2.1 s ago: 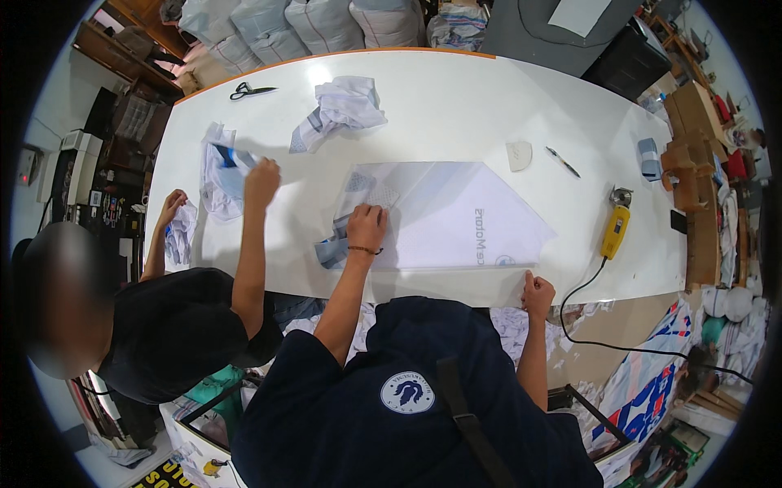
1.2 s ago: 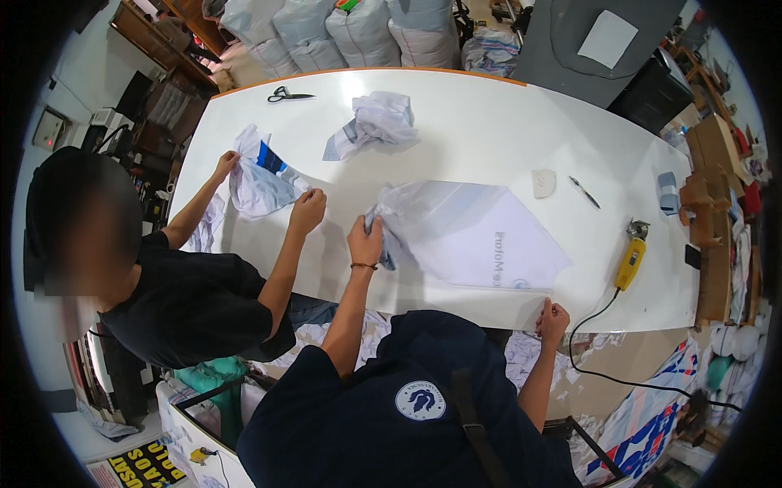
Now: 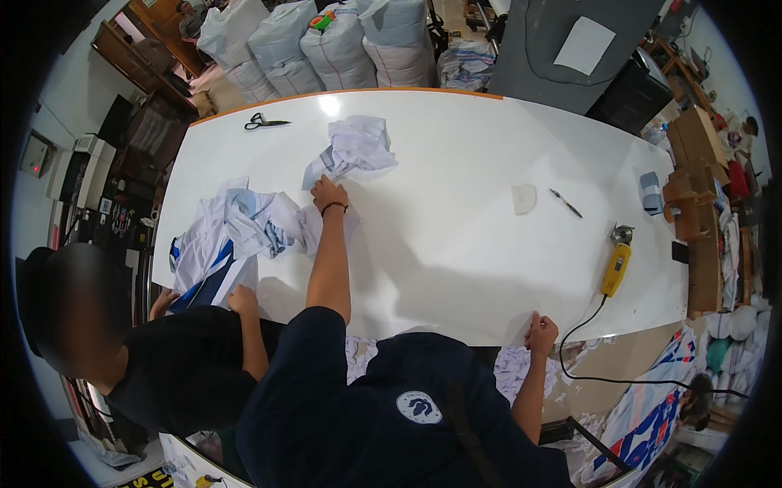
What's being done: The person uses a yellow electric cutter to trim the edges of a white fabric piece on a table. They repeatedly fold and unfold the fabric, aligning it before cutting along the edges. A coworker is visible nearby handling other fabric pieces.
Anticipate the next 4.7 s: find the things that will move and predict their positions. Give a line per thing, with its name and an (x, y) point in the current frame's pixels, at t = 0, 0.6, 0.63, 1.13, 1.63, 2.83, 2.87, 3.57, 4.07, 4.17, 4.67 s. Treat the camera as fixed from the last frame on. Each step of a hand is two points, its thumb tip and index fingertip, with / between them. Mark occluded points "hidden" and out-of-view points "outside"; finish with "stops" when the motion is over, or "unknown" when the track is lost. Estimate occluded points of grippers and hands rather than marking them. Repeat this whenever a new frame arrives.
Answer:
white printed fabric panel: (354, 146) (383, 198) (387, 202) (504, 242) (526, 186) (464, 216) (463, 218) (435, 291) (452, 281) (460, 255) (467, 274)
left hand: (340, 182)/(328, 179) (363, 139)/(366, 143) (371, 136)/(373, 142) (509, 163)/(510, 163) (319, 13)/(348, 7) (442, 295)/(439, 278) (452, 307)/(451, 289) (323, 276)/(333, 283) (343, 194)/(343, 175) (331, 143)/(334, 125) (280, 297)/(292, 293)
right hand: (537, 313)/(533, 328) (533, 296)/(529, 306) (530, 290)/(527, 300) (511, 259)/(533, 221) (662, 248)/(671, 232) (504, 297)/(524, 274) (508, 292)/(528, 270) (545, 273)/(543, 261) (590, 279)/(600, 262) (615, 251)/(620, 237) (602, 352)/(607, 341)

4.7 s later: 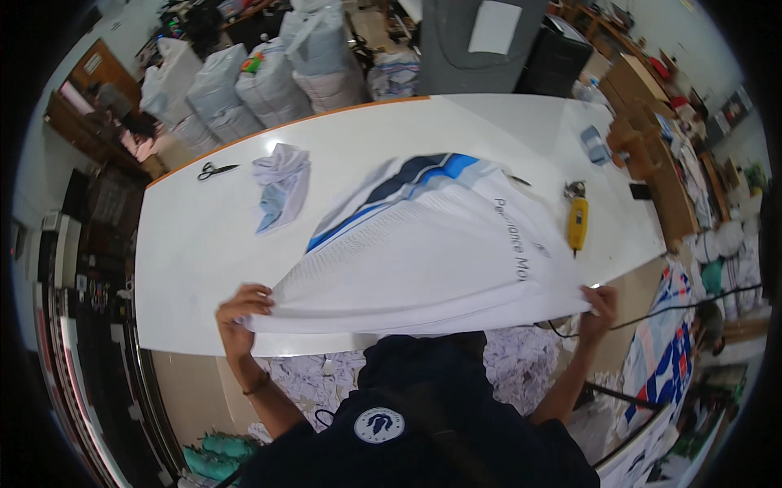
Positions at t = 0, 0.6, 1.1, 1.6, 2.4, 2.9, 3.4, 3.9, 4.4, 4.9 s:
white printed fabric panel: (422, 254) (428, 261) (422, 246) (418, 247) (416, 182) (434, 215) (435, 229) (430, 244) (410, 253) (409, 266)
left hand: (255, 316)/(267, 312) (307, 315)/(310, 306) (331, 230)/(325, 223) (313, 252)/(312, 248) (188, 213)/(193, 204) (313, 288)/(316, 281) (317, 294)/(319, 284) (298, 324)/(301, 316) (305, 341)/(302, 330) (288, 311)/(289, 315)
right hand: (586, 299)/(587, 286) (537, 321)/(533, 311) (520, 276)/(526, 272) (539, 292)/(543, 289) (615, 220)/(615, 210) (537, 278)/(537, 273) (474, 318)/(476, 311) (496, 322)/(501, 317) (510, 322)/(512, 319) (518, 300)/(521, 298)

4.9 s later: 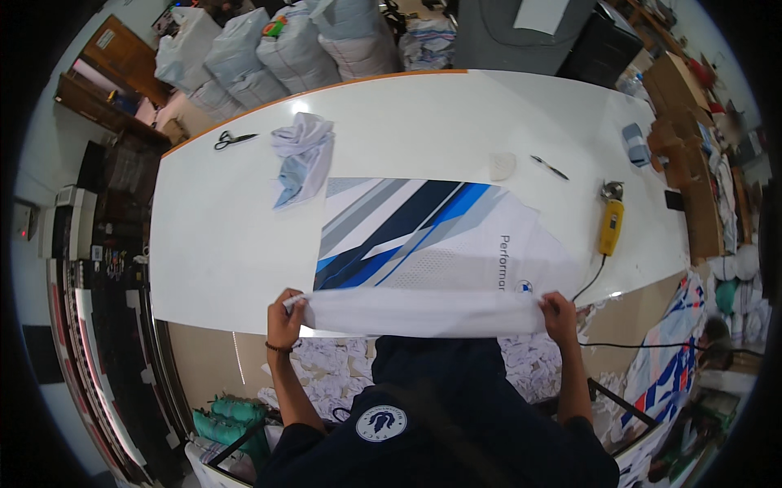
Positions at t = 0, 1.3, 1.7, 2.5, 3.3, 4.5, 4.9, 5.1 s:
white printed fabric panel: (434, 259) (425, 235) (435, 233) (443, 243) (442, 241) (446, 236) stops
left hand: (304, 298)/(304, 301) (328, 187)/(321, 190) (327, 202)/(310, 200) (314, 251)/(304, 257) (311, 254)/(299, 252) (345, 231)/(328, 230) (394, 241)/(383, 231) (392, 240)/(375, 228)
right hand: (541, 303)/(545, 301) (513, 196)/(520, 200) (535, 203)/(544, 200) (561, 276)/(571, 270) (531, 270)/(535, 270) (555, 266)/(562, 263) (555, 255)/(560, 252) (552, 255)/(561, 247)

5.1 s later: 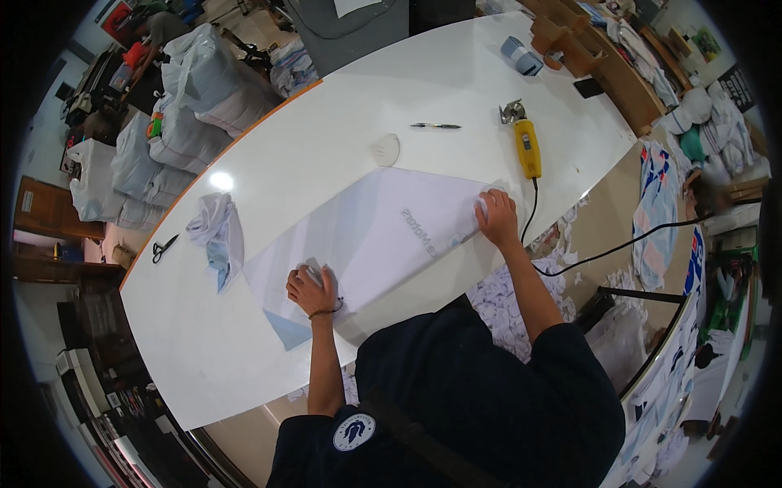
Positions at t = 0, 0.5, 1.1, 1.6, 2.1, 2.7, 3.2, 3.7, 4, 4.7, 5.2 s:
white printed fabric panel: (367, 242) (365, 241) (368, 253) (367, 252) (367, 252) (368, 252) (367, 250) (361, 252) (357, 256) (375, 247) (352, 263)
small translucent curved template: (385, 150) (385, 150) (385, 150) (385, 150) (385, 150) (385, 150) (385, 150) (385, 150) (385, 150) (390, 149) (410, 148)
left hand: (323, 270)/(305, 267) (329, 260)/(311, 253) (275, 302)/(256, 306) (300, 284)/(281, 280) (294, 288)/(272, 290) (329, 253)/(304, 245) (337, 261)/(314, 252) (312, 273)/(287, 264) (294, 305)/(272, 303) (304, 289)/(289, 280) (280, 309)/(261, 301)
right hand: (479, 207)/(484, 194) (479, 213)/(488, 196) (503, 232)/(515, 219) (509, 217)/(516, 214) (511, 212)/(514, 209) (503, 211)/(508, 205) (470, 212)/(477, 199) (452, 227)/(460, 201) (450, 229)/(456, 203) (388, 161)/(409, 146) (403, 153)/(413, 140)

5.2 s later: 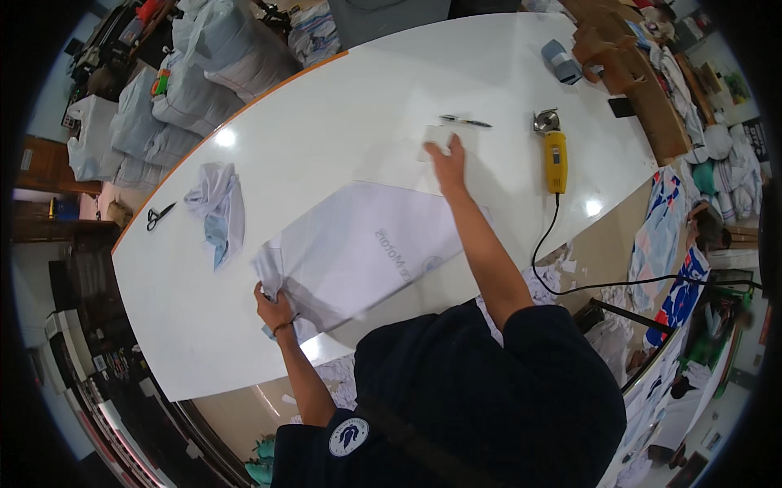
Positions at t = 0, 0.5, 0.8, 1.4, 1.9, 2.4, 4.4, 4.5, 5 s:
small translucent curved template: (436, 142) (454, 236) (442, 248) (472, 224) (467, 222) (468, 222) (471, 224) (468, 219) (469, 217)
black and clear pen: (466, 121) (466, 121) (466, 121) (466, 121) (466, 121) (466, 121) (465, 144) (461, 145) (474, 218)
left hand: (278, 292)/(259, 282) (444, 276)/(433, 229) (443, 261)/(442, 244) (451, 235)/(449, 233) (451, 233)/(449, 226) (451, 232)/(452, 226) (482, 255)/(475, 232) stops
right hand: (427, 145)/(439, 132) (448, 246)/(456, 216) (443, 259)/(465, 232) (481, 230)/(486, 228) (473, 225)/(485, 222) (476, 225)/(487, 221) (465, 147)/(469, 139) (457, 159)/(462, 155) (465, 233)/(462, 230)

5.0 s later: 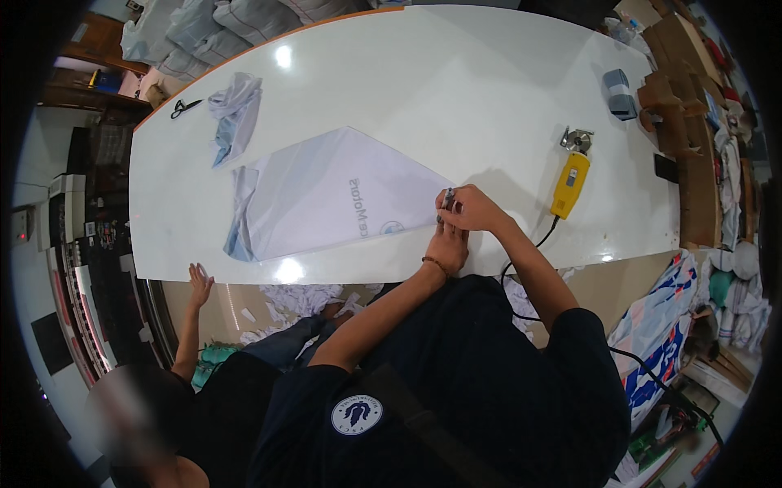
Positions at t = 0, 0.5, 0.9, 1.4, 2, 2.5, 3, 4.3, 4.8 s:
small translucent curved template: (456, 201) (458, 200) (460, 198) (461, 198) (399, 130) stops
black and clear pen: (450, 199) (445, 194) (487, 137) (497, 94) stops
yellow electric cutter: (571, 177) (571, 177) (571, 177) (571, 177) (570, 174) (537, 260) (468, 274) (450, 244) (451, 233)
left hand: (462, 245)/(463, 215) (460, 245)/(462, 219) (462, 224)/(463, 209) (461, 215)/(463, 197) (384, 131)/(370, 120) (277, 132)/(276, 128) (344, 187)/(349, 182) (348, 192)/(353, 190) (349, 193)/(353, 190)
right hand: (444, 213)/(443, 210) (439, 205)/(441, 199) (487, 148)/(487, 138) (528, 123)/(547, 110) (561, 174)/(570, 184) (524, 267)/(535, 257) (453, 306)/(479, 286) (445, 258)/(457, 263) (447, 241)/(456, 251)

